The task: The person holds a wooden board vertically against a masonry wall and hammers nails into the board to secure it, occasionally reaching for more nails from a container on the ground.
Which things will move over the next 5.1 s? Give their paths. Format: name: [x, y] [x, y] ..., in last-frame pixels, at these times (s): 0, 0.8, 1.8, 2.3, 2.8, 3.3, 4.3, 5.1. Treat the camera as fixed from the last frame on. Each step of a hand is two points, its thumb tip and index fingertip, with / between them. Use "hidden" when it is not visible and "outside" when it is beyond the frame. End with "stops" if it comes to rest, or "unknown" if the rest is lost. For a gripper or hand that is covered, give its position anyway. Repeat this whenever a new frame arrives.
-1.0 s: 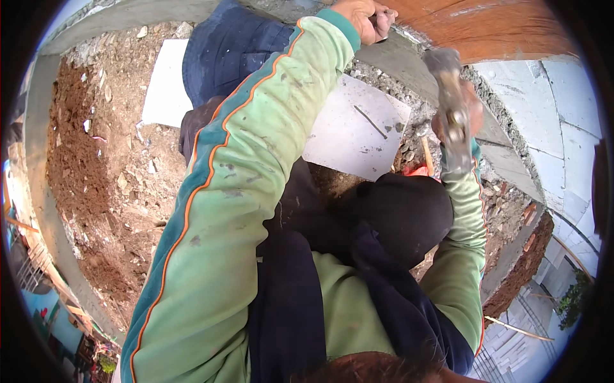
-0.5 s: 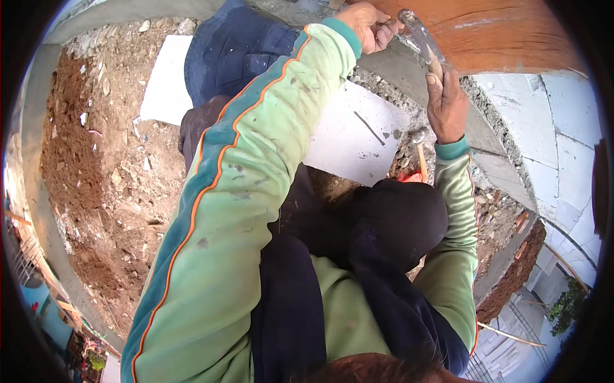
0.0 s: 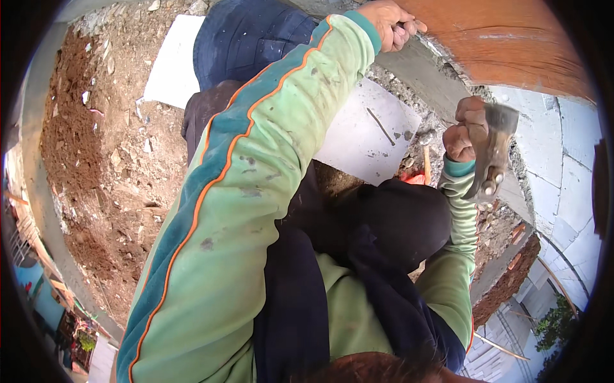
claw hammer with wooden handle: [487, 146] [443, 61] [424, 67] [437, 66] [455, 126] [467, 139] [418, 168] [420, 145]
left hand: [407, 20]/[414, 25] [406, 15]/[413, 31] [397, 18]/[392, 29] [387, 17]/[380, 33] outside [368, 126]/[373, 122] [421, 169]/[416, 167] [424, 150]/[421, 145]
right hand: [450, 97]/[452, 91] [441, 83]/[450, 78] [428, 81]/[438, 78] [436, 74]/[447, 79] [449, 139]/[440, 147] [452, 141]/[445, 145] [422, 183]/[423, 170] [374, 205]/[374, 203]

